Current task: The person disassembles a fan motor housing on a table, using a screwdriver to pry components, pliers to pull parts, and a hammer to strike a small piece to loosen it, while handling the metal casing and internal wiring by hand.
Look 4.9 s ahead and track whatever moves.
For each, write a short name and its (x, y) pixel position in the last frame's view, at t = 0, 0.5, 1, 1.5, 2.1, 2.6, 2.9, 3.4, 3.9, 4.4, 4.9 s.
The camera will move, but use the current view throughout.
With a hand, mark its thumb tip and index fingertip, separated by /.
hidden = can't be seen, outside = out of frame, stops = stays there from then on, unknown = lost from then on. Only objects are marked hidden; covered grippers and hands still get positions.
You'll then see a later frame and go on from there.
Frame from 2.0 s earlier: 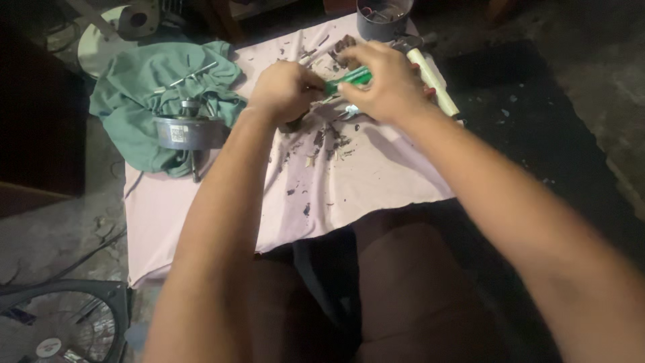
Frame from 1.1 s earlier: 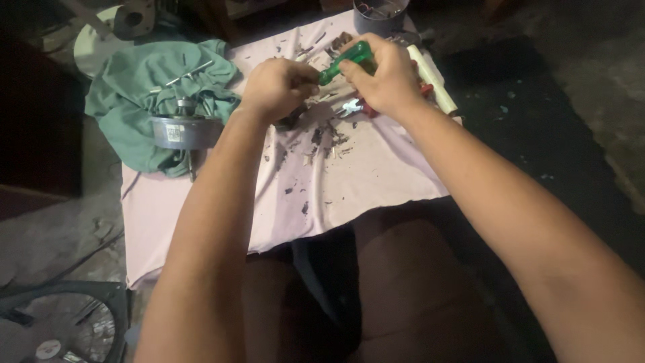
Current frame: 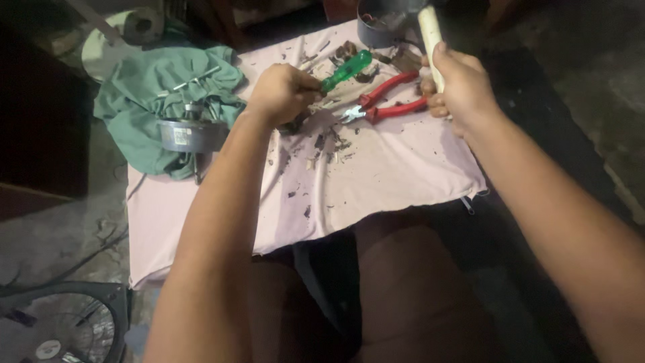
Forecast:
green-handled screwdriver: (329, 85) (320, 83) (312, 93) (320, 75) (308, 37) (321, 41) (322, 52) (319, 71) (309, 82) (346, 71) (349, 87)
white-handled hammer: (432, 40) (448, 47) (384, 78) (394, 50) (381, 79) stops
left hand: (315, 99)/(319, 87) (310, 96)/(315, 86) (301, 103)/(306, 92) (312, 90)/(313, 76) (309, 54)/(309, 56) (315, 57)/(315, 56) (315, 63)/(313, 64) (305, 81)/(309, 73) (300, 87)/(303, 81) (334, 79)/(336, 66) (331, 86)/(330, 87)
right hand: (440, 44)/(423, 64) (458, 58)/(426, 74) (395, 89)/(379, 114) (386, 61)/(392, 59) (289, 125)/(288, 114) (294, 95)/(302, 101) (307, 99)/(310, 89) (280, 115)/(295, 103) (339, 85)/(335, 74) (372, 58)/(367, 57) (368, 66)/(369, 68)

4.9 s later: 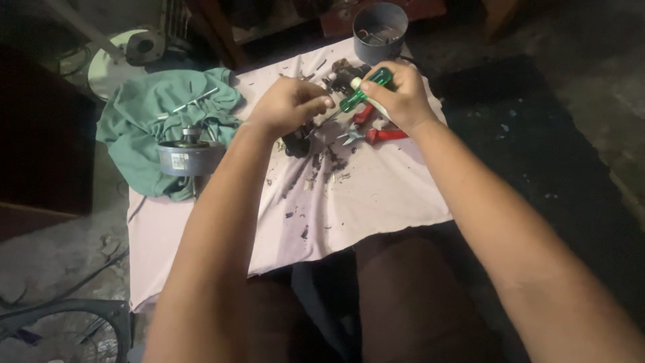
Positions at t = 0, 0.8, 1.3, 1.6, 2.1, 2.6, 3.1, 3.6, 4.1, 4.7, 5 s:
green-handled screwdriver: (345, 107) (344, 107) (343, 109) (342, 105) (343, 106) (311, 109) (306, 81) (294, 90) stops
white-handled hammer: (371, 97) (371, 97) (377, 91) (434, 63) (429, 84) (386, 63) (357, 89) (359, 87) (356, 86) (349, 88) (353, 92)
dark ring-shaped motor stator: (296, 139) (296, 139) (296, 139) (296, 139) (296, 139) (296, 139) (296, 139) (272, 168) (258, 147) (247, 134) (257, 136)
left hand: (328, 105)/(327, 106) (330, 120)/(336, 106) (326, 123)/(333, 111) (323, 123)/(330, 109) (322, 122)/(331, 110) (293, 124)/(295, 112) (287, 94)/(287, 77) (275, 148)/(291, 137) (272, 135)/(259, 107) (268, 129)/(260, 107) (275, 130)/(269, 111)
right hand: (363, 85)/(365, 88) (363, 91)/(361, 89) (380, 100)/(385, 97) (440, 77)/(428, 84) (429, 110)/(430, 88) (387, 81)/(388, 51) (364, 97)/(363, 76) (368, 94)/(370, 76) (367, 94)/(370, 79) (364, 97)/(368, 87) (365, 102)/(370, 92)

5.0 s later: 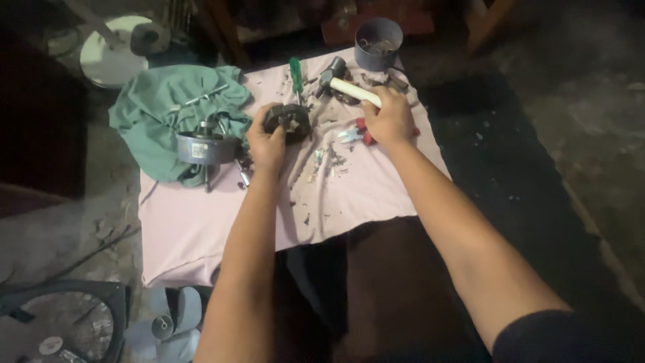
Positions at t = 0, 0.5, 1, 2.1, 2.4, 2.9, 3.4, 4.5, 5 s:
white-handled hammer: (358, 94) (360, 98) (359, 102) (326, 96) (317, 106) (323, 105) (320, 120) (359, 98) (359, 96)
dark ring-shaped motor stator: (288, 123) (287, 125) (283, 135) (272, 144) (271, 146) (272, 145) (275, 144) (276, 149) (284, 150)
left hand: (283, 125)/(279, 107) (281, 126)/(278, 112) (279, 128)/(278, 115) (281, 128)/(274, 124) (282, 128)/(272, 122) (282, 130)/(274, 121) (283, 128)/(274, 125) (291, 125)/(277, 126) (309, 141)/(285, 112)
right hand: (365, 104)/(369, 96) (370, 109)/(371, 96) (367, 113)/(372, 103) (339, 114)/(333, 138) (333, 125)/(332, 147) (338, 129)/(330, 147) (331, 136)/(334, 157) (368, 109)/(369, 118) (369, 108)/(367, 113)

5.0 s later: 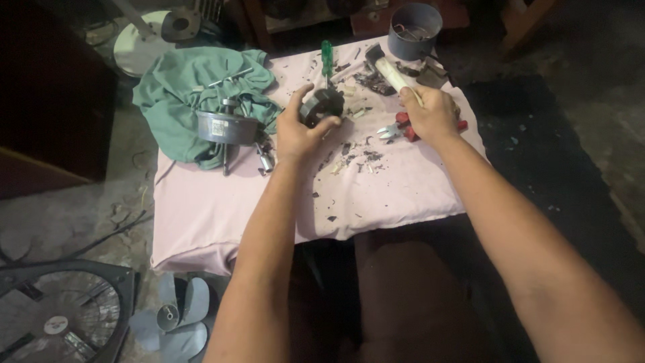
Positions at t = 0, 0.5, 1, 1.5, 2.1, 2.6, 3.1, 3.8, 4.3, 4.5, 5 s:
white-handled hammer: (394, 78) (394, 79) (397, 81) (400, 80) (382, 101) (356, 119) (354, 116) (396, 81) stops
left hand: (337, 123)/(313, 90) (325, 112)/(315, 90) (334, 125)/(308, 75) (347, 126)/(301, 79) (342, 131)/(302, 82) (343, 132)/(307, 86) (349, 137)/(314, 85) (331, 120)/(300, 82) (341, 136)/(311, 90) (323, 113)/(295, 78) (345, 136)/(310, 89)
right hand: (404, 90)/(401, 97) (403, 90)/(400, 96) (400, 95)/(400, 95) (402, 92)/(401, 97) (391, 103)/(380, 128) (366, 120)/(360, 142) (365, 117)/(353, 138) (402, 97)/(405, 109) (403, 96)/(406, 109) (402, 98)/(403, 111) (394, 103)/(400, 105)

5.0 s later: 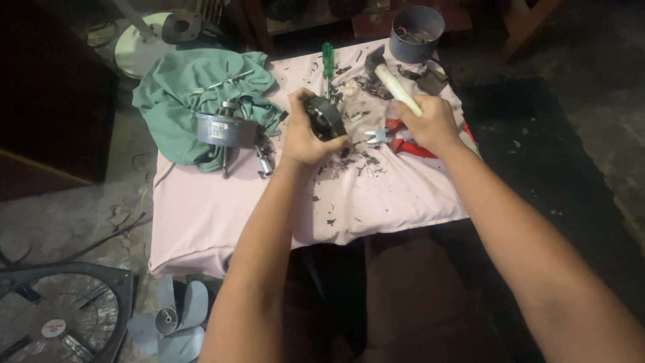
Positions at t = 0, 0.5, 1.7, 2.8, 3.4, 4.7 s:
white-handled hammer: (396, 88) (395, 86) (361, 99) (368, 91) (361, 93) (359, 99)
dark ring-shaped motor stator: (324, 119) (306, 111) (318, 98) (322, 98) (319, 98) (317, 104)
left hand: (345, 138)/(311, 91) (328, 126)/(289, 76) (333, 115)/(306, 70) (338, 119)/(308, 67) (337, 121)/(309, 68) (336, 126)/(310, 74)
right hand: (395, 104)/(401, 107) (396, 102)/(404, 109) (369, 118)/(370, 141) (368, 115)/(366, 136) (370, 115)/(372, 138) (368, 121)/(369, 141)

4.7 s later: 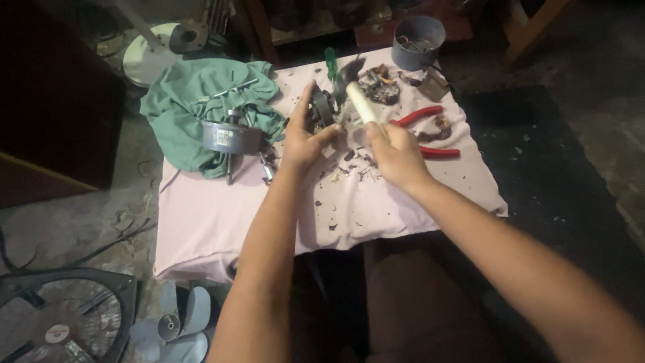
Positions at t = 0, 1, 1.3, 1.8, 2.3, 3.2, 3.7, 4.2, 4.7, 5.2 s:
white-handled hammer: (362, 106) (356, 121) (354, 120) (355, 112) (357, 131) (372, 105) (369, 110) (383, 104) (368, 122) (370, 120)
left hand: (339, 131)/(313, 81) (347, 131)/(309, 80) (347, 134)/(311, 83) (344, 132)/(306, 84) (339, 134)/(311, 84) (335, 132)/(309, 86) (331, 122)/(313, 85) stops
right hand: (371, 126)/(372, 147) (363, 146)/(365, 160) (367, 143)/(367, 155) (363, 139)/(363, 144) (363, 149)/(366, 150) (380, 130)/(381, 147) (377, 131)/(378, 150) (381, 129)/(380, 150) (373, 143)/(373, 157) (376, 136)/(380, 152)

